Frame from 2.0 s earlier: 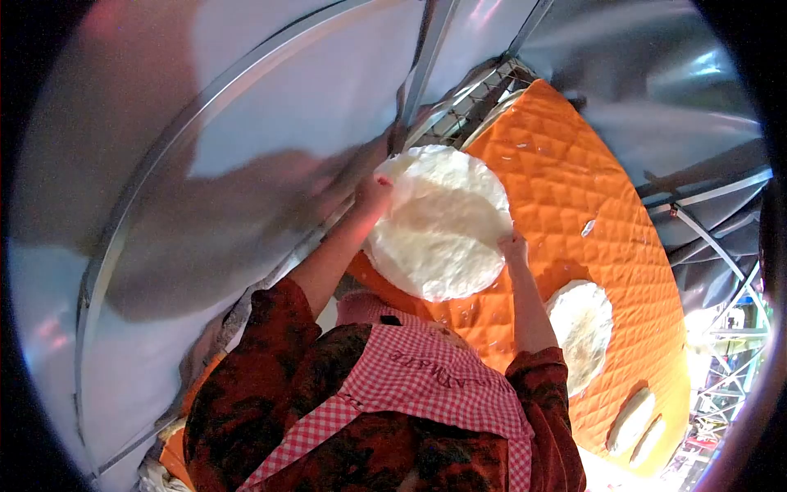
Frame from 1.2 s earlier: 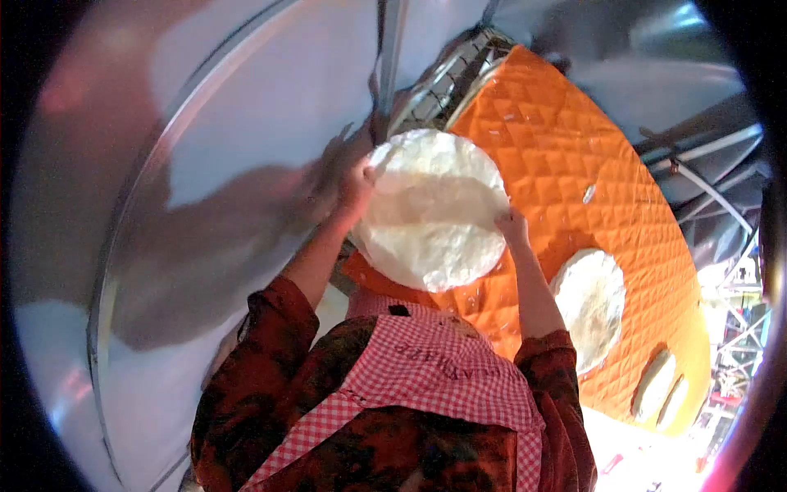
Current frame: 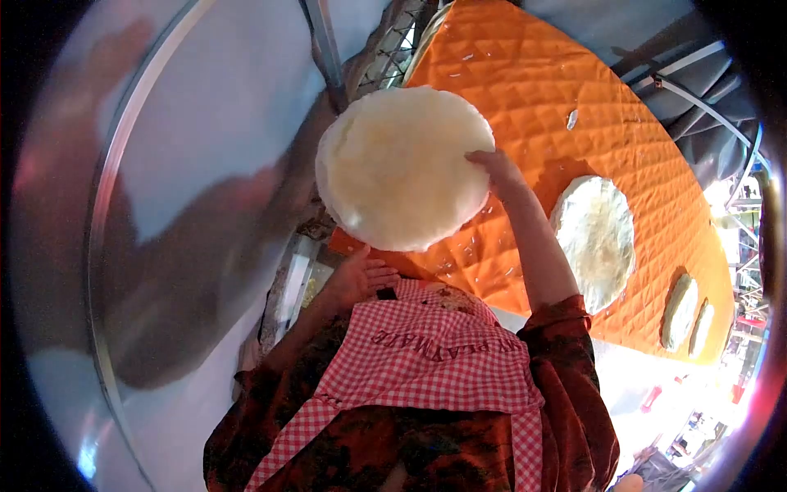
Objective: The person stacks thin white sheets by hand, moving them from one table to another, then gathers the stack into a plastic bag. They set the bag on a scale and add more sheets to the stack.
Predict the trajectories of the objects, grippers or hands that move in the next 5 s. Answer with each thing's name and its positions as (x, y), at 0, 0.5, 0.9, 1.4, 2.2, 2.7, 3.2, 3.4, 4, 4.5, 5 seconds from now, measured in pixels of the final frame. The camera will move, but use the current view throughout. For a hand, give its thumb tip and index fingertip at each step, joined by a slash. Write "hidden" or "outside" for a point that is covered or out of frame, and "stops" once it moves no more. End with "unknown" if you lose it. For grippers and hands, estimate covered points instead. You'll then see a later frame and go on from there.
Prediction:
stack of thin white sheets: (405, 169) (440, 196) (464, 211) (469, 208) (468, 200) (539, 194) (592, 248) (594, 249) (614, 251) (593, 241) (601, 266)
left hand: (365, 248)/(381, 257) (366, 215)/(379, 209) (407, 244)/(406, 226) (401, 233)/(402, 231) (397, 211)/(402, 195) (468, 193)/(462, 166) (574, 238)/(571, 220) (565, 231)/(561, 210) (595, 229)/(611, 205) (577, 238)/(586, 214) (570, 215)/(578, 193)
right hand: (468, 156)/(465, 156) (506, 220)/(503, 206) (518, 242)/(520, 229) (463, 281)/(475, 244) (533, 210)/(531, 209) (601, 218)/(610, 206) (618, 281)/(620, 277) (621, 285)/(623, 285) (629, 307)/(640, 303) (576, 297)/(592, 283) (415, 422)/(413, 425)

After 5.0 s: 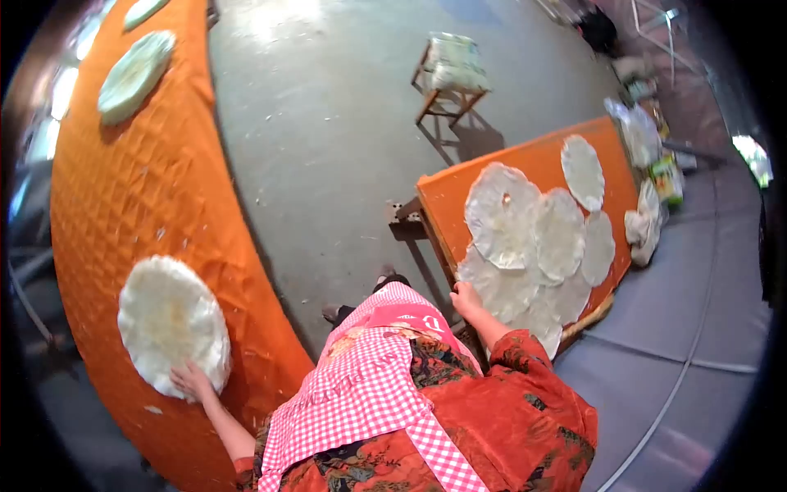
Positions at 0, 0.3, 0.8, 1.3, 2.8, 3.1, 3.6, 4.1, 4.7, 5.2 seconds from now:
bunch of thin white sheets: (558, 235) (558, 235) (563, 227) (577, 228) (526, 207) (527, 208) (569, 243) (525, 273) (609, 280) (544, 308)
thin white round sheet: (494, 285) (494, 285) (494, 285) (494, 285) (494, 285) (494, 285) (484, 270) hidden hidden hidden
thin white round sheet: hidden hidden hidden hidden (505, 343) (505, 343) (505, 343) (505, 343) (491, 304) hidden
left hand: (185, 360)/(170, 367) (193, 314)/(181, 309) (389, 253)/(389, 246) (472, 244)/(470, 243) (485, 205)/(483, 205) (495, 206)/(494, 208) (463, 269)/(459, 272) (479, 271)/(479, 271) (498, 292)/(491, 290) (511, 297)/(511, 297)
right hand: (451, 295)/(456, 288) (478, 263)/(488, 250) (534, 244)/(542, 242) (567, 248)/(568, 242) (497, 211)/(495, 208) (489, 211)/(498, 207) (552, 273)/(552, 265) (486, 295)/(493, 285) (604, 317)/(605, 310) (510, 319)/(512, 317)

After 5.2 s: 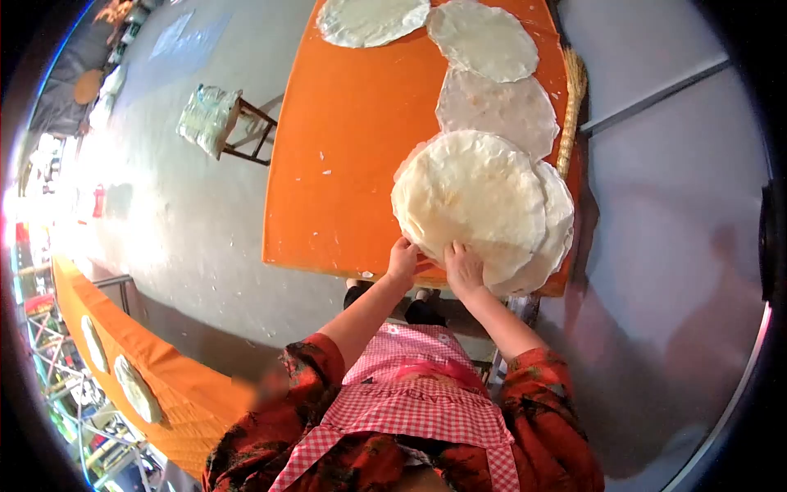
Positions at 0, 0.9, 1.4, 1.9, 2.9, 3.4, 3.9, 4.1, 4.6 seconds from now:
bunch of thin white sheets: (470, 205) (534, 127) (501, 228) (501, 232) (530, 204) (504, 237) (531, 215) (580, 103) (503, 97)
thin white round sheet: (553, 234) (503, 234) hidden hidden (494, 240) hidden hidden hidden hidden
thin white round sheet: (497, 111) (497, 111) (497, 111) (497, 111) (497, 111) (497, 111) (497, 111) (497, 111) (455, 129)
left hand: (420, 241)/(424, 237) (459, 270)/(460, 269) (452, 267)/(458, 263) (460, 265)/(467, 262) (465, 265)/(468, 261) (459, 277)/(464, 270) (486, 241)/(490, 242) (453, 172)/(452, 179) (457, 132)/(456, 132)
right hand: (450, 258)/(451, 252) (601, 216)/(594, 201) (496, 275)/(490, 271) (476, 283)/(483, 266) (564, 244)/(565, 242) (487, 291)/(484, 281) (560, 233)/(565, 233) (646, 107)/(646, 102) (500, 135)/(494, 128)

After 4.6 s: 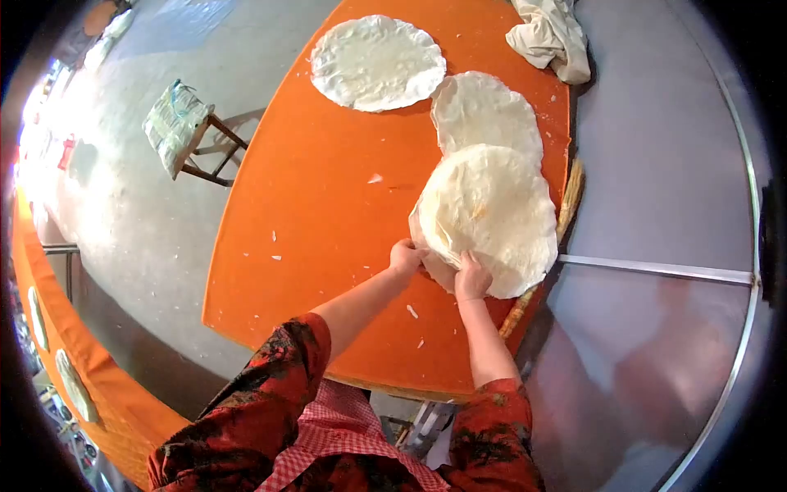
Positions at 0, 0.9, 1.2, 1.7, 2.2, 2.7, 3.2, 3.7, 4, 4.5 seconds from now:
bunch of thin white sheets: (488, 219) (421, 320) (442, 315) (552, 280) (428, 231) (421, 234) stops
thin white round sheet: (486, 114) (486, 114) (483, 145) (420, 213) hidden hidden hidden hidden hidden hidden
left hand: (426, 249)/(425, 247) (349, 264)/(349, 270) (435, 153)/(418, 147) (384, 264)/(383, 260) (337, 240)/(348, 246) (346, 244)/(359, 247) (356, 250)/(360, 247) (364, 258)/(364, 256) (361, 263)/(365, 264) (324, 155)/(324, 167)
right hand: (470, 261)/(466, 251) (404, 375)/(403, 367) (462, 388)/(466, 378) (590, 334)/(595, 322) (418, 275)/(412, 270) (397, 273)/(392, 267) (386, 272)/(389, 267) (380, 270)/(386, 258) (378, 283)/(383, 264) (383, 278)/(383, 256)

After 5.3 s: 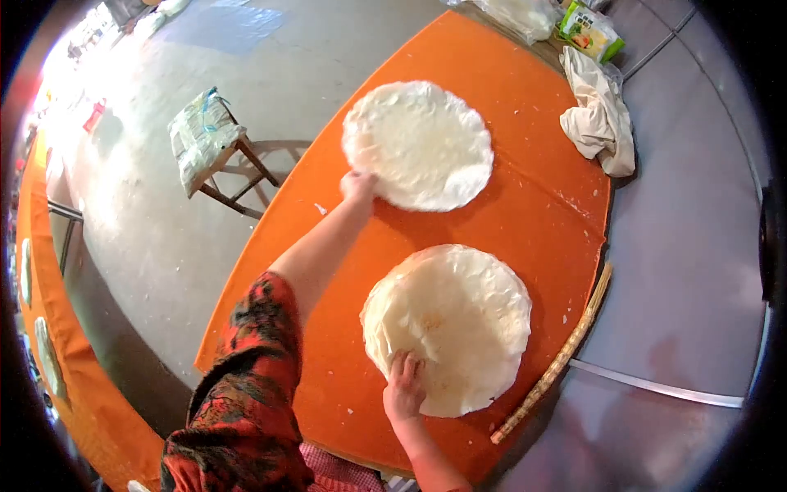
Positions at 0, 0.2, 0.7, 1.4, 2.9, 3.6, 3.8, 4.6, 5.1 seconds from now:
bunch of thin white sheets: (448, 328) (449, 334) (437, 412) (279, 365) (285, 352) (246, 376) (238, 381) (316, 376) (321, 389)
thin white round sheet: (418, 145) (354, 197) (298, 331) hidden hidden hidden hidden hidden hidden
left hand: (375, 176)/(371, 171) (300, 247)/(299, 237) (288, 398)/(285, 389) (257, 416)/(270, 408) (295, 410)/(286, 396) (277, 417)/(267, 407) (252, 428)/(255, 411) (289, 428)/(287, 423) (265, 432)/(271, 420)
right hand: (402, 374)/(404, 353) (407, 377)/(408, 358) (447, 407)/(439, 394) (303, 408)/(296, 401) (252, 237)/(264, 223) (232, 414)/(233, 376) (248, 402)/(234, 372) (406, 386)/(400, 369) (399, 391)/(402, 368)

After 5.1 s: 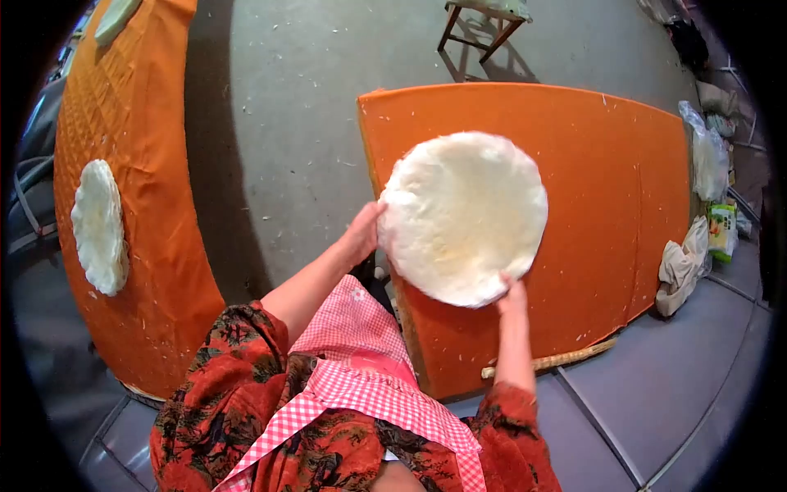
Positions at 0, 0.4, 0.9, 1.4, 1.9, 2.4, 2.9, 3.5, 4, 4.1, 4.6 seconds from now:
bunch of thin white sheets: (464, 219) (460, 228) (452, 235) (75, 221) (90, 231) (93, 224) (88, 231) (89, 233) (82, 238) (80, 239) (74, 241)
left hand: (390, 208)/(394, 203) (396, 233)/(390, 212) (396, 232)/(397, 218) (63, 264)/(61, 243) (94, 272)/(94, 274) (99, 273)/(98, 282) (89, 278)/(90, 277) (97, 277)/(99, 282) (110, 308)/(127, 281) (103, 312)/(114, 282) (75, 291)/(90, 285)
right hand: (500, 274)/(504, 261) (528, 240)/(521, 237) (511, 265)/(505, 248) (91, 166)/(103, 126) (92, 196)/(94, 183) (82, 171)/(94, 163) (83, 181)/(93, 163) (78, 195)/(86, 190) (71, 194)/(82, 190) stops

